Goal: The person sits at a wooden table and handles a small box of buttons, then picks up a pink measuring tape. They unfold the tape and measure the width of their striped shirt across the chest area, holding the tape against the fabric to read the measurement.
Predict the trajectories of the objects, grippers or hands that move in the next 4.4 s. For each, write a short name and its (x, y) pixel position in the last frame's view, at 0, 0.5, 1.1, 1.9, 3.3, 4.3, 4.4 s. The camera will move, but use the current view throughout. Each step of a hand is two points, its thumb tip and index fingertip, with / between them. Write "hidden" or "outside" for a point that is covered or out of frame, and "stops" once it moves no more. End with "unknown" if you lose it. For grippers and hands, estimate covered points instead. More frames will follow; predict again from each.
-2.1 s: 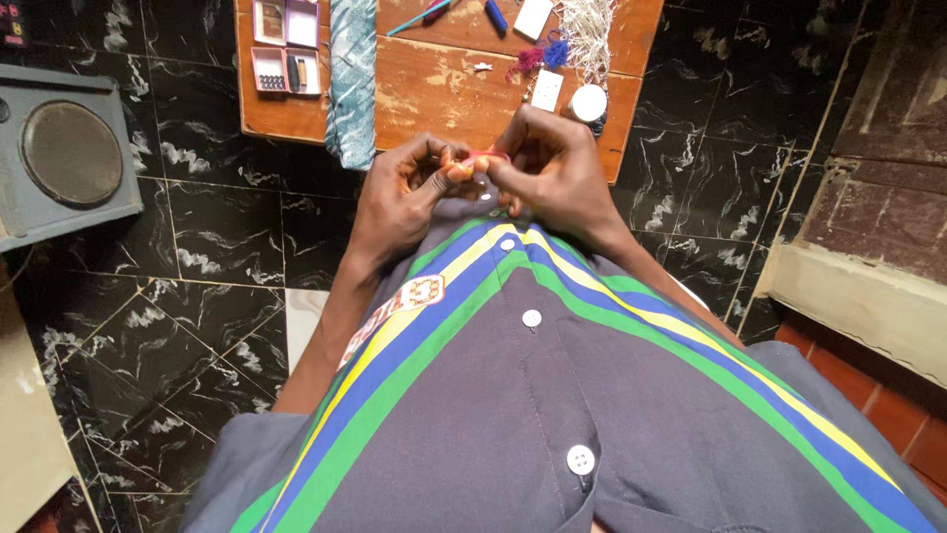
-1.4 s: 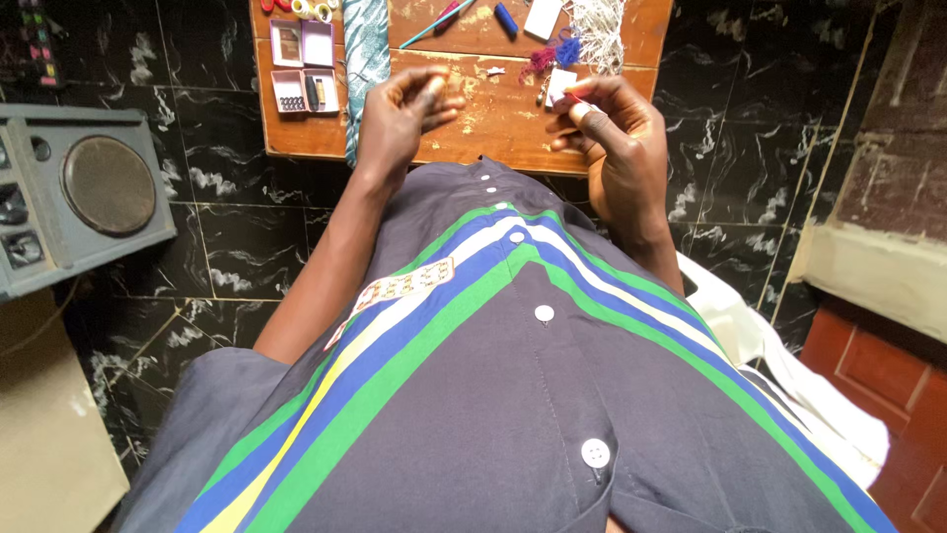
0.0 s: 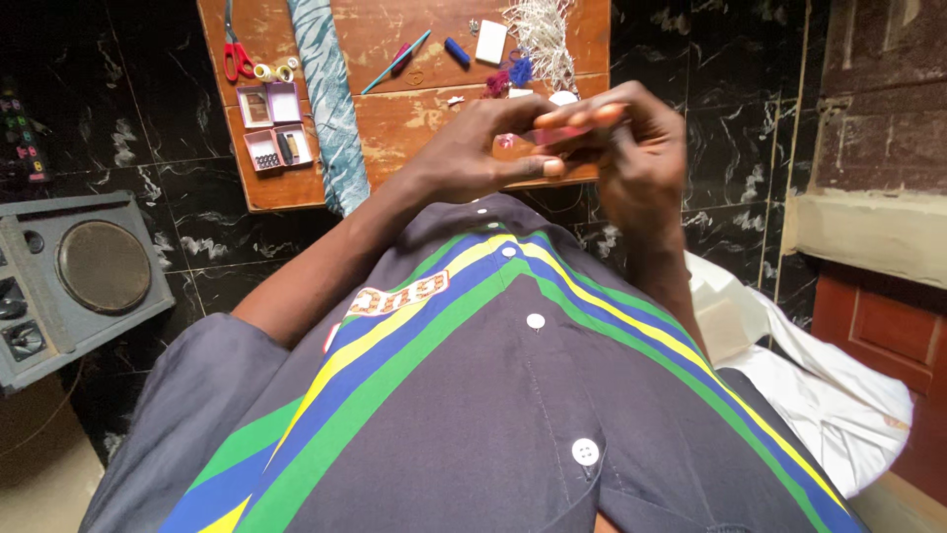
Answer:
pink measuring tape: (550, 136) (622, 161) (570, 184) (513, 161) (567, 173) (575, 209) (587, 205)
left hand: (558, 172)/(558, 134) (600, 167)/(587, 175) (463, 208)/(462, 225) (352, 190)/(354, 211) (490, 187)/(482, 206) (571, 210)/(569, 216) (577, 207)/(573, 218)
right hand: (613, 105)/(589, 121) (695, 115)/(691, 142) (680, 159)/(690, 179) (693, 122)/(702, 146) (652, 157)/(665, 178) (590, 207)/(580, 201) (599, 205)/(601, 208)

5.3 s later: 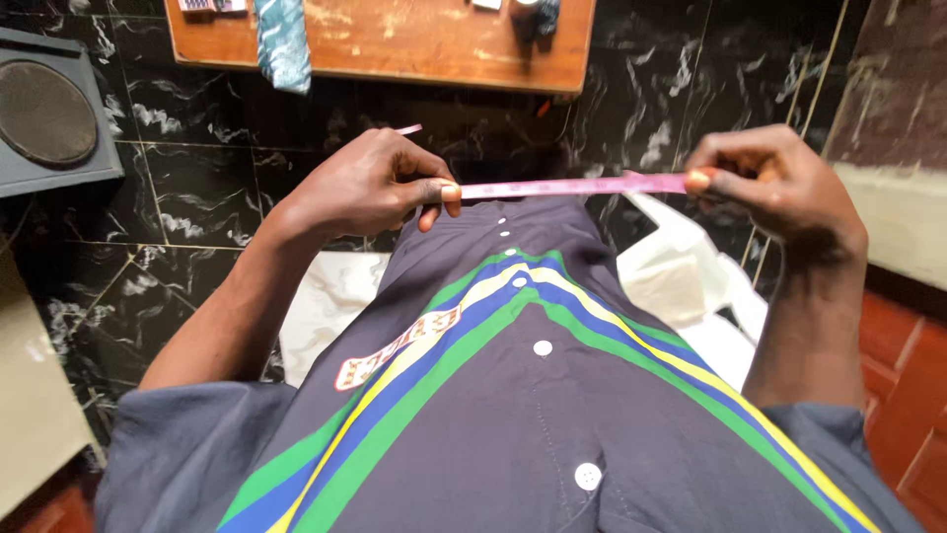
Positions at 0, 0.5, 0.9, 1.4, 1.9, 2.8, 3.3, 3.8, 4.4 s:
pink measuring tape: (574, 187) (436, 206) (613, 214) (512, 190) (429, 166) (364, 153) (341, 135) (315, 114) (381, 97)
left hand: (458, 190)/(451, 211) (586, 226)/(590, 226) (560, 220)/(561, 233) (489, 188)/(497, 198) (388, 180)/(396, 200) (283, 182)/(298, 200) (237, 146)/(261, 165) (216, 133)/(239, 151) (216, 91)/(231, 112)
right hand: (696, 183)/(692, 194) (607, 236)/(606, 220) (668, 212)/(668, 219) (521, 194)/(515, 201) (466, 159)/(492, 166) (438, 128)/(416, 109) (269, 147)/(309, 154) (408, 92)/(423, 110) (541, 87)/(545, 112)

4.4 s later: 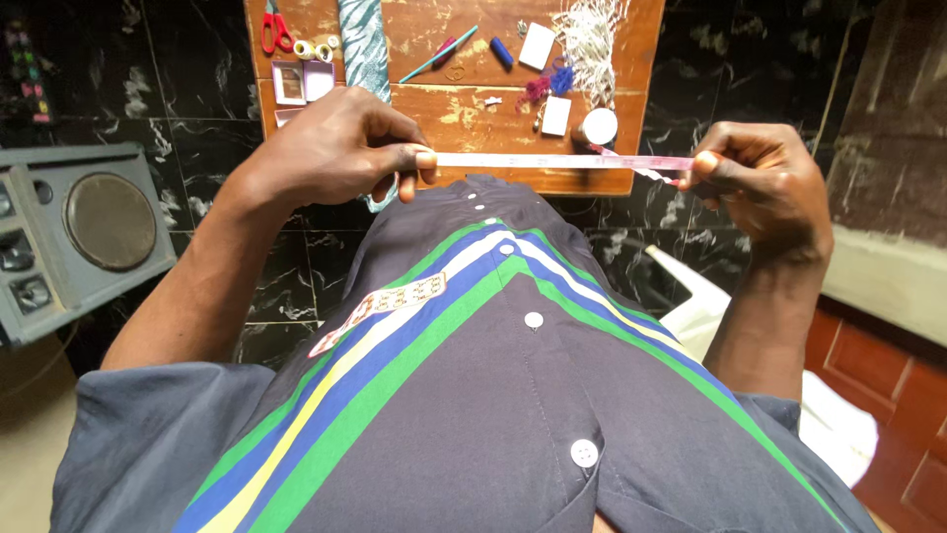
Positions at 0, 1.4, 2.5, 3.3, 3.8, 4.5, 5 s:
pink measuring tape: (562, 161) (488, 130) (527, 126) (539, 151) (481, 153) (491, 160) (514, 172)
left hand: (434, 155)/(430, 173) (462, 131)/(480, 137) (448, 138)/(453, 146) (429, 158)/(433, 167) (454, 149)/(456, 163) (457, 153)/(449, 185) (456, 174)/(447, 192)
right hand: (699, 154)/(695, 174) (516, 123)/(525, 132) (611, 110)/(616, 125) (649, 137)/(640, 128) (505, 159)/(517, 164) (519, 167)/(511, 161) (573, 176)/(574, 180)

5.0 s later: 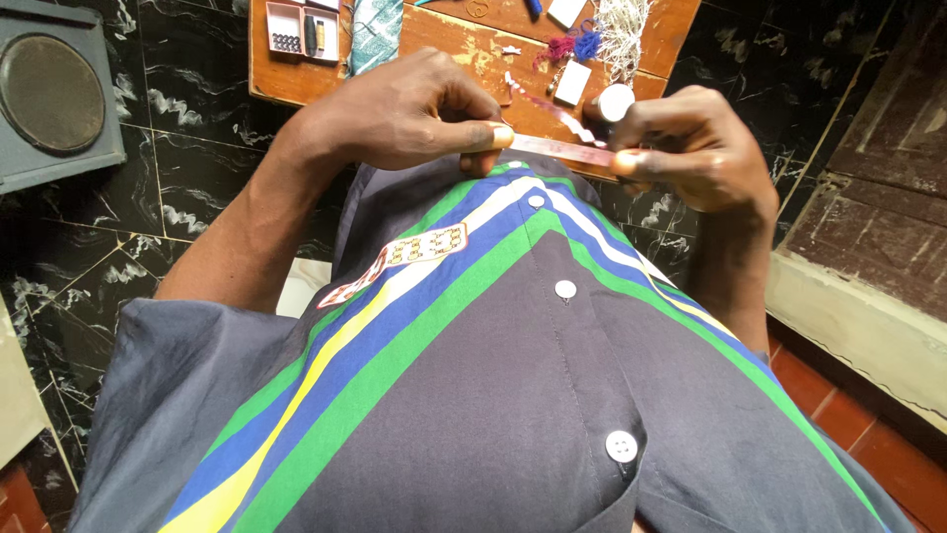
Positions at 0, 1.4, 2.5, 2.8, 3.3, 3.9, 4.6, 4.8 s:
pink measuring tape: (562, 150) (541, 144) (518, 163) (513, 156) (518, 145) (516, 125) (526, 135) (516, 130)
left hand: (502, 143)/(483, 160) (469, 146)/(467, 159) (464, 150)/(468, 141) (499, 167)/(496, 157) (473, 136)/(490, 143) (505, 156)/(496, 140) (493, 131)/(512, 127) (499, 133)/(513, 126)
right hand: (626, 166)/(623, 169) (615, 145)/(614, 161) (561, 184)/(562, 192) (533, 170)/(530, 167) (549, 152)/(558, 171) (524, 142)/(531, 148) (556, 122)/(544, 142) (531, 135)/(544, 142)

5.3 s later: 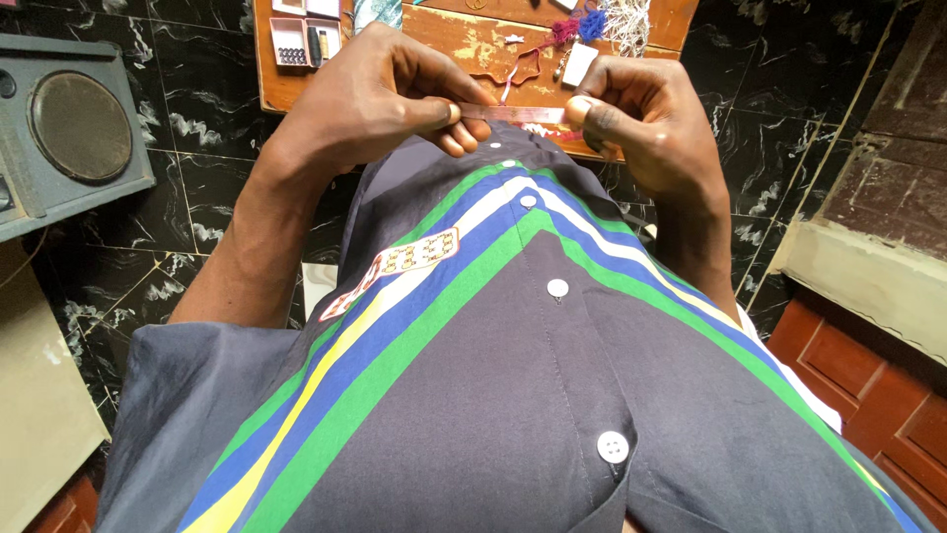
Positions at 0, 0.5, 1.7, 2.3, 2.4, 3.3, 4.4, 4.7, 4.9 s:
left hand: (449, 109)/(486, 98) (495, 115)/(503, 123) (508, 110)/(513, 113) (488, 116)/(493, 131) (485, 117)/(488, 136) (482, 123)/(477, 131) (509, 109)/(494, 110) (501, 100)/(486, 117) (485, 92)/(471, 109)
right hand: (572, 108)/(582, 122) (527, 119)/(531, 127) (559, 126)/(549, 130) (563, 128)/(551, 125) (561, 134)/(555, 135) (545, 136)/(542, 150) (556, 114)/(553, 134) (581, 107)/(564, 129) (587, 109)/(573, 116)

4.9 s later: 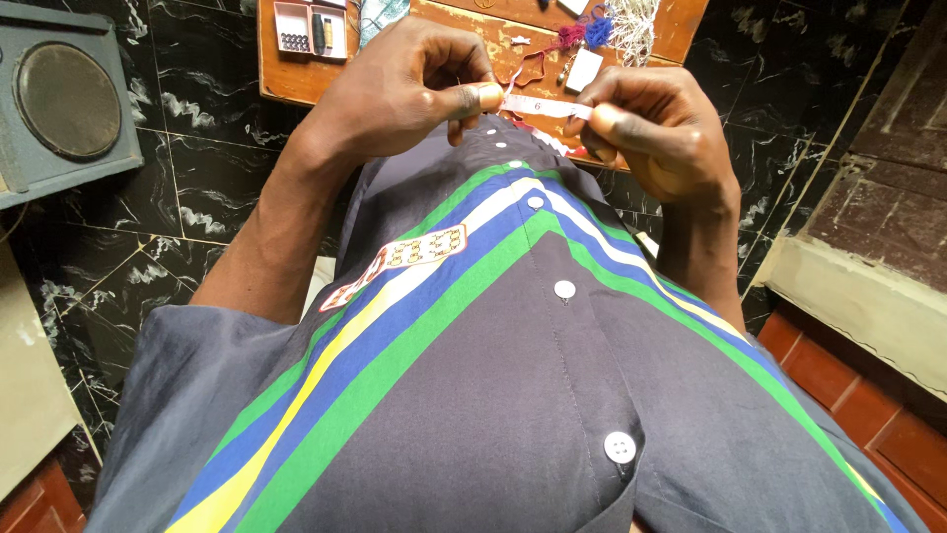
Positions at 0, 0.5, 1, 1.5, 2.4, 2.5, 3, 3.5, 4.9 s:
pink measuring tape: (545, 107) (541, 125) (548, 111) (544, 121) (544, 138) (534, 122) (528, 128) (525, 128) (540, 111)
left hand: (500, 94)/(484, 110) (527, 119)/(524, 103) (520, 107)/(509, 100) (529, 115)/(517, 118) (523, 129)/(515, 134) (517, 118)/(505, 135) (482, 118)/(480, 135) (508, 131)/(501, 138) (485, 99)/(463, 124)
right hand: (600, 117)/(585, 123) (557, 126)/(566, 139) (575, 108)/(572, 115) (558, 119)/(560, 122) (546, 125)/(548, 129) (547, 125)/(553, 133) (591, 132)/(582, 155) (541, 128)/(538, 134) (591, 115)/(594, 127)

